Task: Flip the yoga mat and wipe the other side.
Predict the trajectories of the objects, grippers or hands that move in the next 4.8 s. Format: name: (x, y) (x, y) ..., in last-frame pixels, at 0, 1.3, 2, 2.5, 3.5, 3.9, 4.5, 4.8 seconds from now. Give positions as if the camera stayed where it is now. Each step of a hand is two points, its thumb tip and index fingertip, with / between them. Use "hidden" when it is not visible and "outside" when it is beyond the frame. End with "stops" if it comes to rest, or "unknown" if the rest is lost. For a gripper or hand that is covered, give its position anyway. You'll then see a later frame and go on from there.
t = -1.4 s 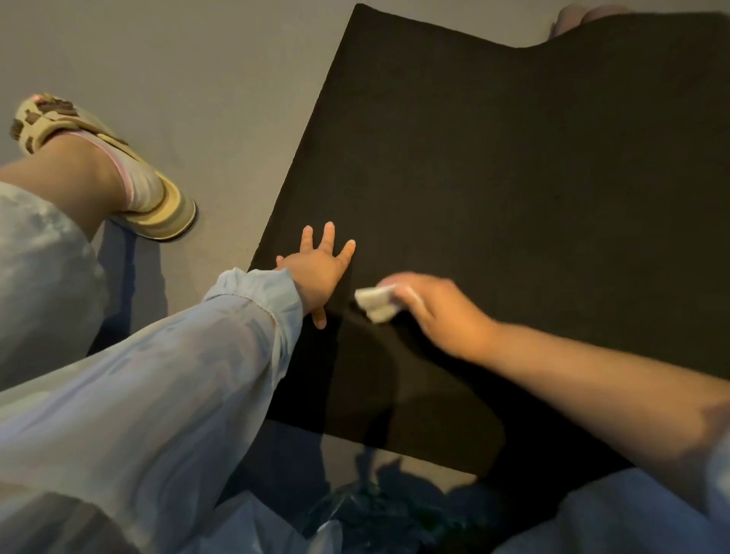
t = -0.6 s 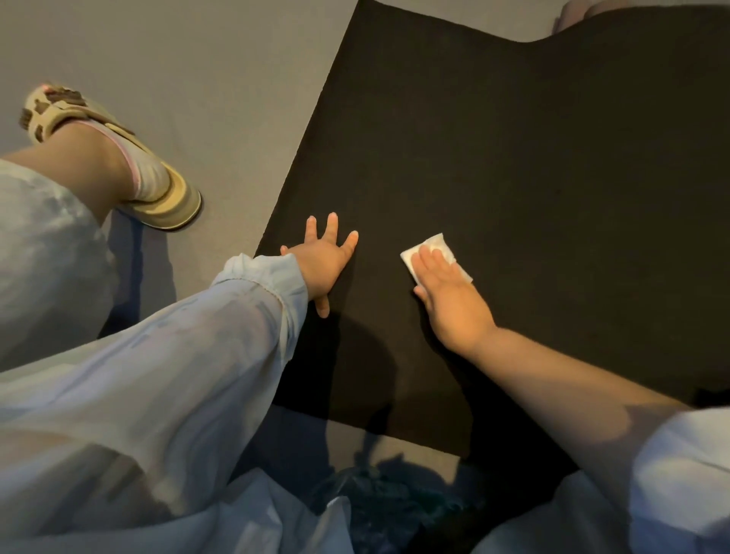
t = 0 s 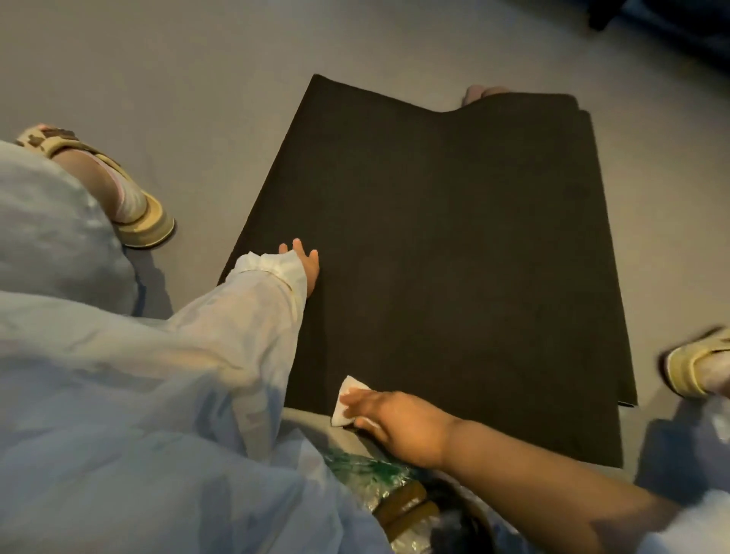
white wet wipe: (351, 402) (410, 230) (398, 377) (455, 204) (400, 390) (477, 192) (457, 309) (439, 381)
left hand: (294, 304)/(315, 248) (360, 311)/(370, 244) (362, 307)/(373, 242) (359, 312)/(371, 246) (361, 311)/(372, 245) (359, 312)/(371, 246) (361, 311)/(372, 244) (380, 314)/(401, 288)
right hand: (362, 426)/(335, 407) (396, 253)/(392, 226) (401, 395)/(379, 385) (450, 216)/(451, 194) (419, 384)/(395, 366) (472, 208)/(474, 187) (435, 340)/(429, 303) (437, 439)/(419, 389)

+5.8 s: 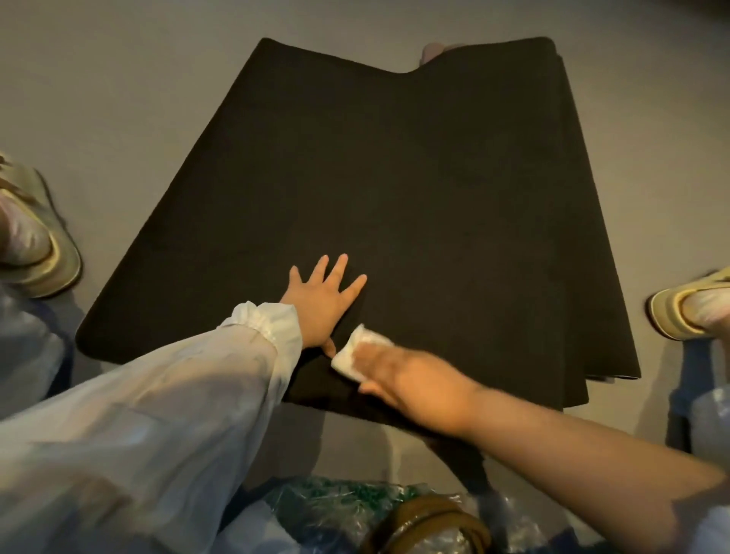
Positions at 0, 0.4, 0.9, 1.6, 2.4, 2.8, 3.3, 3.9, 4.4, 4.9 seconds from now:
white wet wipe: (359, 351) (437, 176) (405, 250) (427, 287) (447, 203) (414, 192) (391, 306) (437, 253) (421, 300) (463, 223)
right hand: (357, 382)/(348, 355) (424, 195)/(429, 185) (398, 273)/(389, 239) (423, 265)/(421, 273) (463, 210)/(454, 182) (428, 202)/(413, 188) (407, 304)/(395, 310) (435, 273)/(419, 253) (429, 285)/(410, 281) (454, 238)/(461, 204)

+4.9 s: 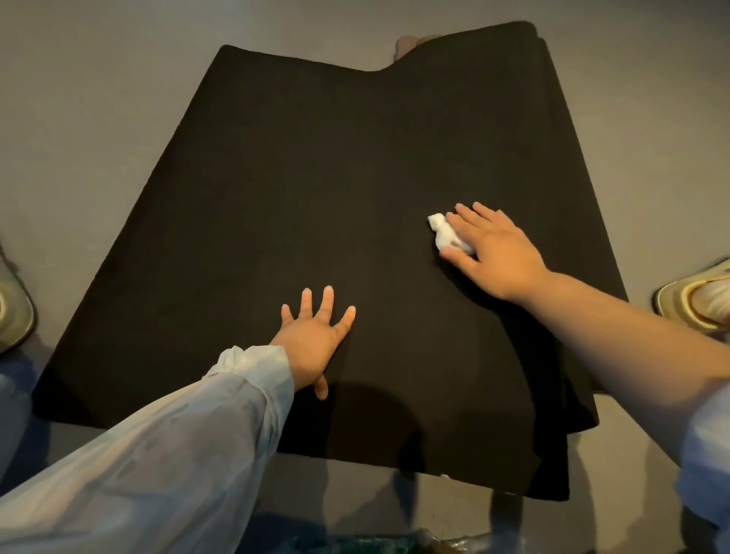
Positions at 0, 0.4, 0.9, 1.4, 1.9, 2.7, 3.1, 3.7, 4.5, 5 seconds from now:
white wet wipe: (449, 234) (435, 217) (381, 423) (437, 230) (469, 224) (420, 499) (513, 185) (482, 252) (479, 357) (518, 217)
left hand: (316, 389)/(350, 304) (315, 389)/(350, 305) (314, 395)/(351, 303) (313, 385)/(348, 300) (310, 388)/(346, 301) (400, 387)/(438, 292) (401, 383)/(439, 299) stops
right hand: (441, 252)/(447, 213) (447, 224)/(440, 205) (393, 435)/(365, 403) (451, 240)/(438, 216) (481, 245)/(468, 219) (441, 510)/(420, 491) (526, 194)/(512, 179) (487, 266)/(473, 250) (504, 358)/(494, 354) (531, 232)/(518, 205)

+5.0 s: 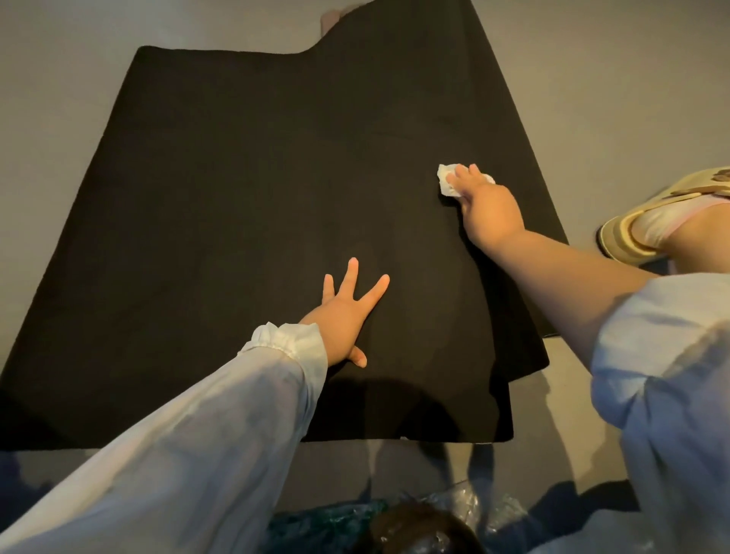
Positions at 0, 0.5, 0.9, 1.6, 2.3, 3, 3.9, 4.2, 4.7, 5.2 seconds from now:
black yoga mat: (291, 228) (291, 228) (291, 228) (291, 228) (291, 228) (299, 242) (303, 214) (312, 214) (317, 224) (248, 210)
white wet wipe: (454, 179) (457, 385) (476, 251) (483, 265) (481, 390) (297, 379) (232, 352) (250, 346) (249, 378) (207, 307)
left hand: (358, 358)/(386, 272) (360, 360)/(383, 274) (359, 358)/(382, 275) (359, 357)/(383, 276) (375, 325)/(348, 267) (270, 256)/(259, 263) (100, 267)/(63, 242) (169, 312)/(123, 246) (150, 335)/(123, 265) (219, 311)/(227, 279)
right hand: (467, 192)/(453, 167) (458, 417)/(432, 387) (501, 273)/(478, 239) (489, 285)/(479, 260) (461, 424)/(465, 359) (296, 422)/(265, 364) (170, 455)/(172, 339) (243, 412)/(202, 343) (249, 459)/(235, 378) (210, 308)/(202, 277)

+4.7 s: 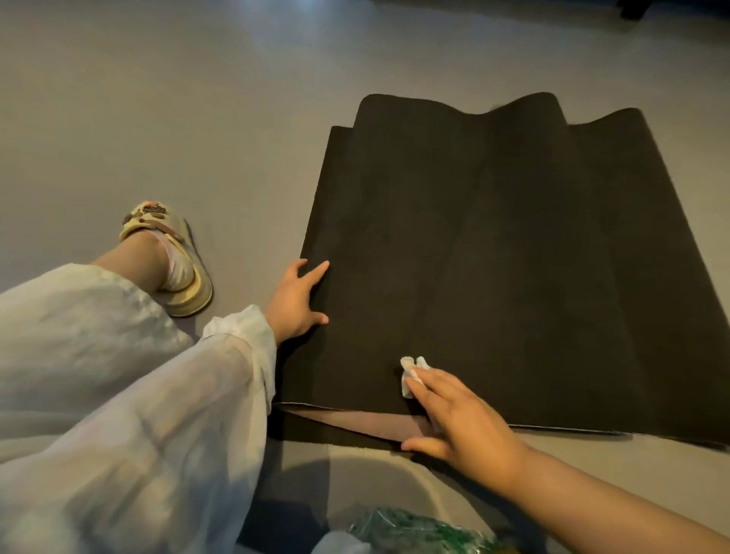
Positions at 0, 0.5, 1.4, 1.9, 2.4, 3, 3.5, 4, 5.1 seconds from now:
black yoga mat: (485, 268) (443, 249) stops
white wet wipe: (412, 375) (398, 307) (353, 197) (307, 303) (298, 344) (361, 195) (330, 353) (347, 284) (356, 352)
left hand: (327, 318)/(324, 261) (407, 313)/(413, 291) (341, 195)/(345, 190) (282, 315)/(295, 297) (285, 335)/(288, 341) (349, 206)/(352, 186) (315, 352)/(324, 336) (338, 282)/(352, 280) (350, 364)/(361, 336)
right hand: (400, 442)/(398, 372) (400, 309)/(412, 283) (413, 311)/(416, 293) (415, 317)/(420, 291) (415, 321)/(420, 291) (415, 310)/(423, 299) (418, 320)/(420, 299) (417, 323)/(418, 292) (418, 322)/(416, 294)

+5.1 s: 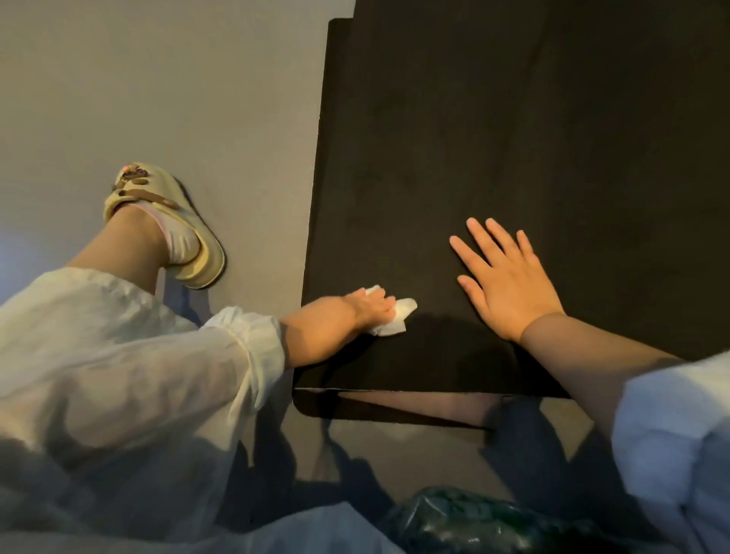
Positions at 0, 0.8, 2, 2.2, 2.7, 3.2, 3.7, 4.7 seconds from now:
white wet wipe: (391, 314) (417, 71) (435, 360) (448, 357) (439, 79) (460, 176) (465, 356) (472, 96)
left hand: (385, 329)/(395, 294) (402, 82)/(414, 56) (442, 373)/(439, 341) (433, 356)/(445, 354) (433, 83)/(423, 53) (456, 183)/(464, 164) (454, 372)/(490, 358) (464, 120)/(468, 85)
right hand: (463, 276)/(458, 238) (462, 277)/(457, 239) (520, 281)/(514, 250) (530, 296)/(528, 248) (540, 296)/(531, 263) stops

